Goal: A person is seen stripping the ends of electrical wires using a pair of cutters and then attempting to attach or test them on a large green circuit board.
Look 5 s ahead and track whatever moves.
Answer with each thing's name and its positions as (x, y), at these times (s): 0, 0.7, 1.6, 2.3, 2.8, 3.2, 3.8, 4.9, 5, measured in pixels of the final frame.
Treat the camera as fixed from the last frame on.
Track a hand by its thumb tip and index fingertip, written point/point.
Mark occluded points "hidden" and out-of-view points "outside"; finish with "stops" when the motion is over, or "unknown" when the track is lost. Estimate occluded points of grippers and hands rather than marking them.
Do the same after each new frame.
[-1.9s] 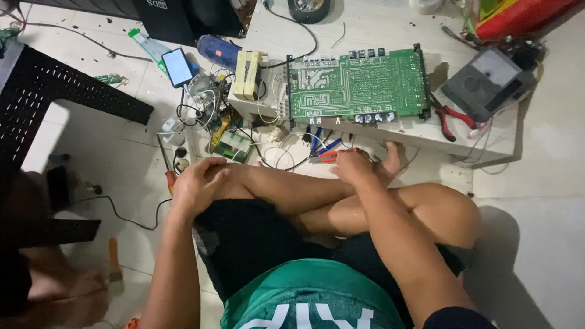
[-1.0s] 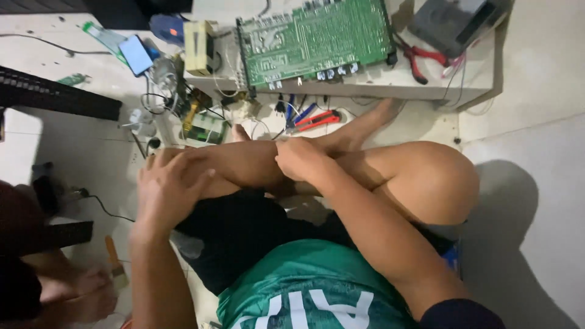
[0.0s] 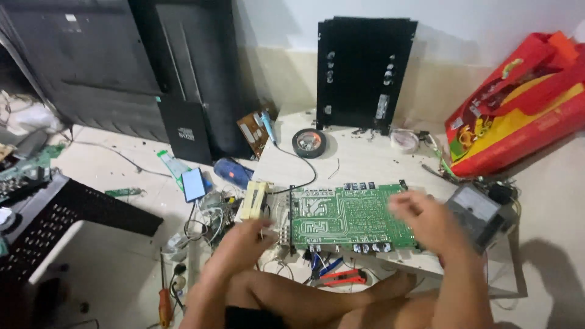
left hand: (272, 239)/(270, 224) (277, 207)/(276, 196) (271, 203)/(273, 194) (275, 206)/(275, 201) (280, 212)/(280, 202) (281, 206)/(284, 197) (286, 203)/(288, 190) (285, 209)/(288, 196) (285, 209)/(289, 196)
right hand: (393, 208)/(393, 205) (420, 215)/(419, 215) (420, 220)/(422, 219) (430, 225)/(430, 223) (428, 221)/(431, 222) (418, 218)/(419, 221) (420, 219)/(417, 222) (420, 221)/(423, 228) (422, 221)/(426, 228)

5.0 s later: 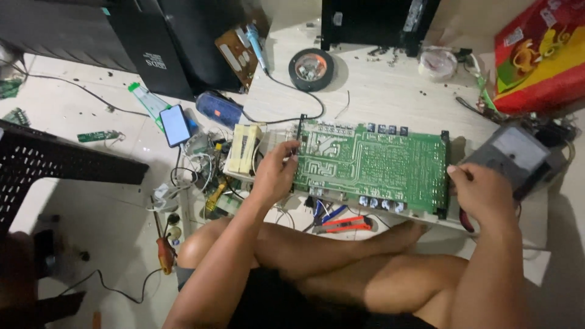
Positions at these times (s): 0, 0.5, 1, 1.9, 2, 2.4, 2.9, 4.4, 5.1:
blue-handled wire cutters: (325, 213) (325, 213) (325, 213) (325, 213) (313, 212) (321, 213) (311, 220) (396, 206) (400, 211)
short thin wire: (346, 104) (346, 104) (346, 104) (340, 102) (339, 102) (293, 134) (241, 172) (353, 208) (351, 205)
left hand: (293, 161)/(297, 146) (293, 165)/(297, 148) (310, 147)/(315, 136) (343, 89)/(337, 88) (331, 116)/(329, 124) (243, 182)/(247, 182) (237, 177)/(238, 174) (338, 215)/(336, 206) (332, 197)/(326, 189)
right hand: (455, 170)/(457, 176) (454, 166)/(457, 172) outside/(547, 150) (327, 237)/(319, 230) (324, 236)/(326, 229) (326, 217)/(326, 208) (310, 227)/(314, 219) (370, 217)/(377, 207) (374, 225)/(383, 210)

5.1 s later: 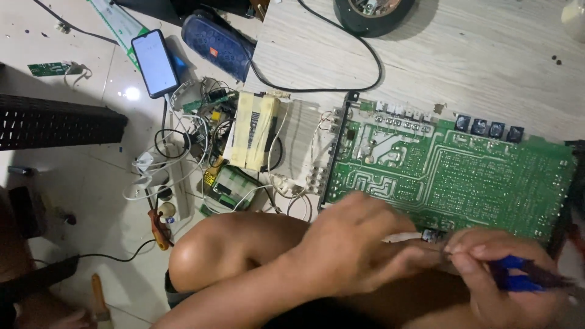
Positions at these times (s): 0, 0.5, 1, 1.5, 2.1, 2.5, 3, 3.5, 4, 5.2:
blue-handled wire cutters: (521, 274) (515, 273) (507, 265) (503, 261) (494, 263) (495, 268) (484, 267) (495, 232) (510, 234) (529, 265)
short thin wire: (437, 249) (424, 242) (415, 237) (413, 236) (430, 240) (428, 261) (426, 269) (398, 218) (447, 277) (448, 232)
left hand: (420, 254)/(406, 231) (365, 207)/(338, 155) (359, 208)/(340, 157) (363, 207)/(342, 153) (409, 263)/(431, 246) (408, 271)/(417, 260) (411, 274)/(413, 260) (395, 202)/(397, 198) (442, 258)/(439, 248) (429, 242)/(433, 229)
right hand: (457, 266)/(483, 254) (454, 261)/(473, 254) (453, 258)/(471, 244) (451, 252)/(465, 241) (450, 263)/(466, 243) (447, 270)/(462, 244) (440, 262)/(454, 243) (492, 252)/(488, 215) (495, 238)/(504, 210) (495, 249)/(502, 247)

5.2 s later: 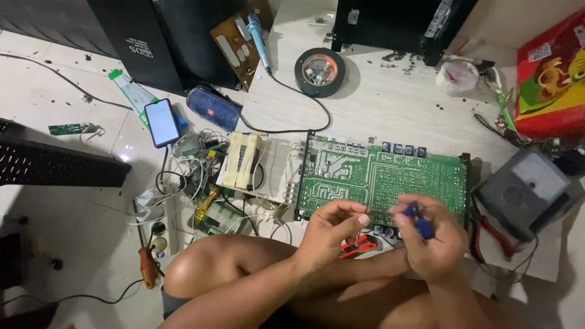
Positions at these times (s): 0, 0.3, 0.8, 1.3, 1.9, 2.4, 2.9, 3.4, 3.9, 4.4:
blue-handled wire cutters: (419, 220) (439, 221) (427, 224) (407, 239) (403, 239) (401, 240) (404, 244) (404, 246) (407, 251) (415, 231)
short thin wire: (373, 212) (388, 233) (383, 239) (374, 233) (376, 235) (376, 238) (377, 241) (377, 241) (378, 244) (374, 230)
left hand: (362, 221)/(364, 212) (374, 243)/(376, 233) (371, 252)/(373, 240) (370, 250)/(374, 238) (368, 249)/(372, 237) (364, 244)/(368, 238) (364, 249)/(367, 241) (366, 250)/(367, 241) (365, 250)/(367, 241) (362, 242)/(364, 231)
right hand: (400, 216)/(403, 213) (405, 218)/(422, 207) (403, 225)/(398, 214) (378, 235)/(384, 227) (383, 238)/(382, 229) (386, 239)/(383, 231) (389, 243)/(387, 234) (387, 243)/(387, 235) (390, 250)/(388, 237) (416, 240)/(409, 221)

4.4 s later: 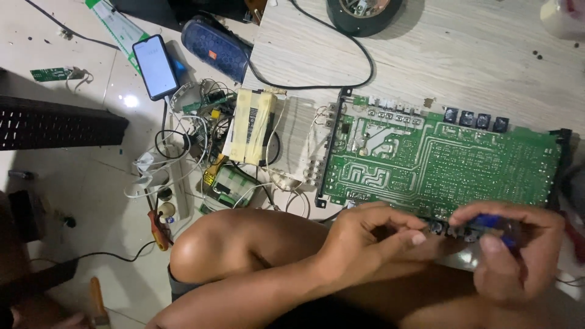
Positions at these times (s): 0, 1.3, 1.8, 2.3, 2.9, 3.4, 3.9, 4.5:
blue-handled wire cutters: (488, 229) (458, 217) (447, 216) (444, 211) (450, 214) (447, 214) stops
short thin wire: (433, 228) (417, 201) (410, 198) (409, 192) (327, 147) (338, 156) stops
left hand: (413, 241)/(418, 228) (403, 212)/(406, 203) (401, 207)/(401, 205) (394, 197)/(397, 187) (315, 158)/(316, 151) (328, 163)/(327, 156) (331, 160)/(326, 156) (331, 160)/(330, 153)
right hand: (487, 242)/(481, 214) (446, 231)/(454, 225) (439, 232)/(453, 227) (431, 224)/(444, 217) (437, 223)/(448, 220) (432, 227)/(448, 223) stops

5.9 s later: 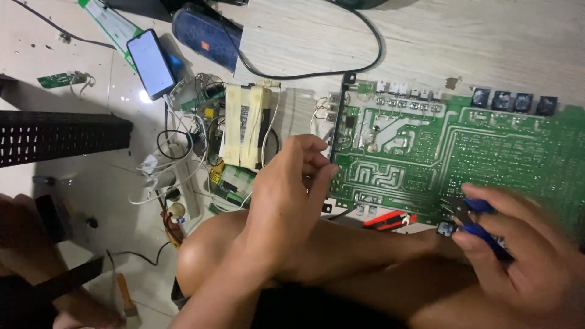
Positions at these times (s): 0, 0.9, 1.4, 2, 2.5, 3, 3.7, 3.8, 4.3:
blue-handled wire cutters: (473, 219) (473, 223) (471, 222) (469, 224) (468, 225) (478, 220) (514, 309) (510, 325) outside
short thin wire: (335, 163) (336, 159) (339, 160) (340, 161) (341, 165) (346, 160) (383, 207) (375, 235) (410, 311)
left hand: (330, 173)/(320, 146) (333, 171)/(322, 144) (335, 172)/(324, 144) (336, 174)/(323, 146) (336, 176)/(324, 147) (347, 173)/(330, 142) (373, 219)/(374, 192) (369, 246)/(367, 221) (401, 321)/(404, 296)
right hand: (456, 242)/(473, 222) (459, 249)/(474, 234) (457, 248)/(474, 236) (455, 249)/(472, 234) (452, 250)/(474, 240) (459, 240)/(474, 225) (492, 320)/(490, 299) outside/(483, 318) outside

